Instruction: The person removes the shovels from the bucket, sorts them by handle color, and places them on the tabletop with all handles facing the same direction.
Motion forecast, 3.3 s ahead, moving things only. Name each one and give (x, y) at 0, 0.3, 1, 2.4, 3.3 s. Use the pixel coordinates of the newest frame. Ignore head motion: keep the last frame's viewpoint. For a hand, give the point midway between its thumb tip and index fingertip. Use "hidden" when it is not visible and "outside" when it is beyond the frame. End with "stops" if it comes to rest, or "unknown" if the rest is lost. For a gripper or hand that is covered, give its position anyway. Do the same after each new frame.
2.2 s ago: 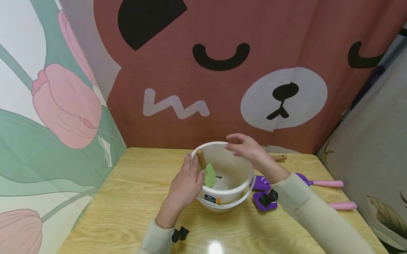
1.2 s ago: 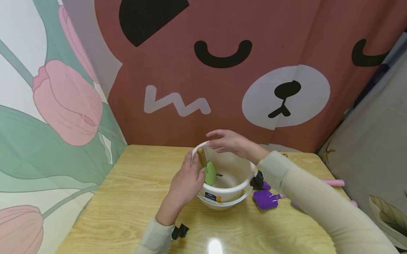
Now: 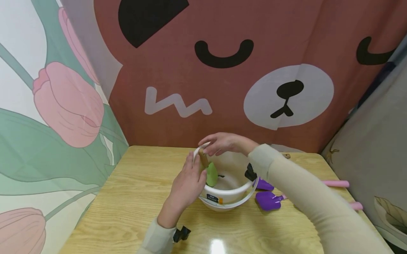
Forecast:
green shovel with wooden handle: (210, 169) (210, 168) (211, 169) (216, 166) (218, 153)
right hand: (203, 149) (202, 151) (202, 155) (209, 145) (221, 125)

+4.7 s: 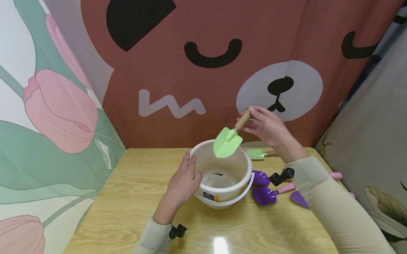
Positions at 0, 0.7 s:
green shovel with wooden handle: (231, 136) (252, 130)
right hand: (249, 109) (276, 109)

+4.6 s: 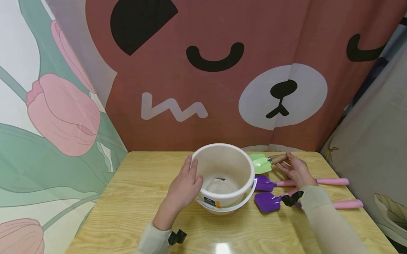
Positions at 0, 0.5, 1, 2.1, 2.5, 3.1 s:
right hand: (289, 152) (287, 153) (287, 155) (285, 159) (291, 157) (298, 157)

